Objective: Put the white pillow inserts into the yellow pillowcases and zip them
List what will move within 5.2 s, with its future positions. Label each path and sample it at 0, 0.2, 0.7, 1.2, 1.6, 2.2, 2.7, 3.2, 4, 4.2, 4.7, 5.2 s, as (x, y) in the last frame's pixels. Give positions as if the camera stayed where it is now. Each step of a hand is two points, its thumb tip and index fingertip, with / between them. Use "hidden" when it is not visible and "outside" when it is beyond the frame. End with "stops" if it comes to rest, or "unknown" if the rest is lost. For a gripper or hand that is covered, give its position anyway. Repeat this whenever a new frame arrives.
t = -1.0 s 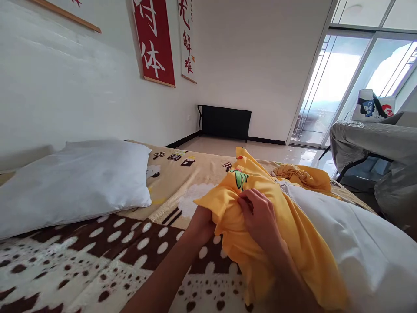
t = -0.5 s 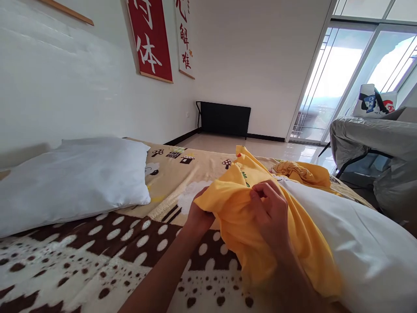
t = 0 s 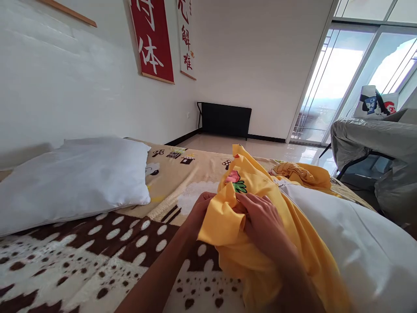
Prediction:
yellow pillowcase with embroidered flower: (270, 222) (274, 222) (276, 216) (276, 218) (271, 218) (276, 221) (275, 226) (277, 225) (265, 227) (262, 227) (270, 231) (268, 231)
left hand: (221, 205)/(216, 208) (223, 200)/(221, 202) (219, 190)/(223, 183) (217, 190)/(220, 185) (212, 198)/(209, 198) (227, 197)/(228, 192) (230, 203)/(227, 215) (230, 196)/(232, 197) (237, 207)/(237, 209) (241, 212)/(239, 217) (252, 231)/(254, 226) (236, 227)/(232, 228)
right hand: (240, 210)/(232, 201) (242, 198)/(241, 206) (224, 219)/(227, 209) (231, 215)/(238, 225) (224, 224)/(229, 236) (240, 198)/(240, 198) (246, 192)/(244, 195) (249, 189)/(245, 193) (258, 185)/(259, 188) (262, 183)/(262, 188) (240, 199)/(239, 196) (249, 191)/(248, 194)

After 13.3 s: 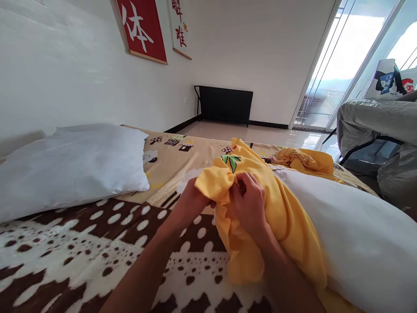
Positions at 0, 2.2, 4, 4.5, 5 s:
yellow pillowcase with embroidered flower: (270, 213) (273, 214) (245, 207) (247, 208) (273, 215)
left hand: (222, 194)/(219, 188) (223, 199)/(221, 190) (184, 166)/(186, 165) unknown
right hand: (235, 184)/(231, 189) (237, 181)/(238, 187) (243, 186)/(243, 193) (256, 191)/(253, 194) (219, 196)/(219, 201)

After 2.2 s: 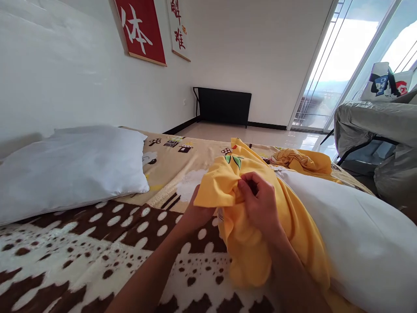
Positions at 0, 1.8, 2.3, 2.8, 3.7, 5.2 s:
yellow pillowcase with embroidered flower: (274, 213) (246, 207) (248, 207) (274, 215) (273, 218) (237, 215)
left hand: (224, 199)/(223, 190) (186, 168)/(188, 166) unknown
right hand: (238, 181)/(239, 187) (244, 186)/(244, 193) (256, 191)/(254, 194) (221, 196)/(222, 201) (227, 189)/(228, 196) (259, 185)/(265, 190)

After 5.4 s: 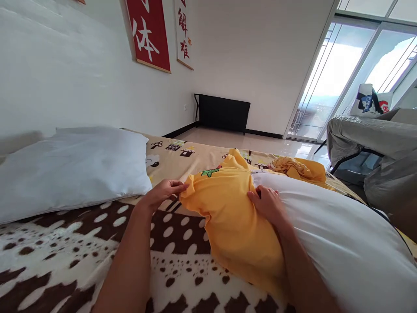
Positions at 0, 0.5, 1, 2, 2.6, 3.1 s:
yellow pillowcase with embroidered flower: (240, 222) (241, 219) (249, 213) (238, 221) (248, 222) (239, 221)
right hand: (250, 193)/(254, 199) (249, 175)/(250, 176) (264, 172)/(267, 172) unknown

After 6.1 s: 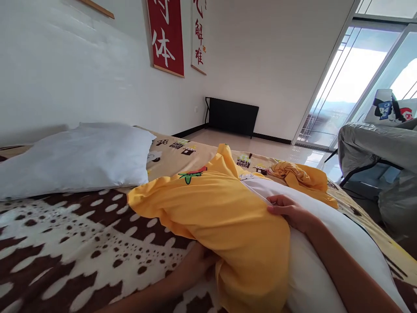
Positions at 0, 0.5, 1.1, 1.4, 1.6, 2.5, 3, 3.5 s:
yellow pillowcase with embroidered flower: (228, 222) (223, 231) (216, 229) (223, 208) (236, 177) (199, 193) (204, 197) (206, 195)
white pillow insert: (323, 243) (323, 243) (323, 243) (324, 252) (314, 261) (289, 252) (291, 256) (292, 254)
left hand: (225, 251)/(226, 246) (264, 305)/(273, 276) (248, 306)/(253, 274) (249, 250)/(254, 247) (245, 198)/(247, 200) (223, 226)/(219, 221) (237, 236)/(234, 242) (239, 220)/(234, 226)
right hand: (267, 209)/(262, 209) (264, 203)/(264, 203) (306, 299)/(298, 256) (294, 268)/(284, 233) (271, 239)/(259, 208) (244, 243)/(234, 219) (235, 197)/(226, 211) (239, 206)/(234, 200)

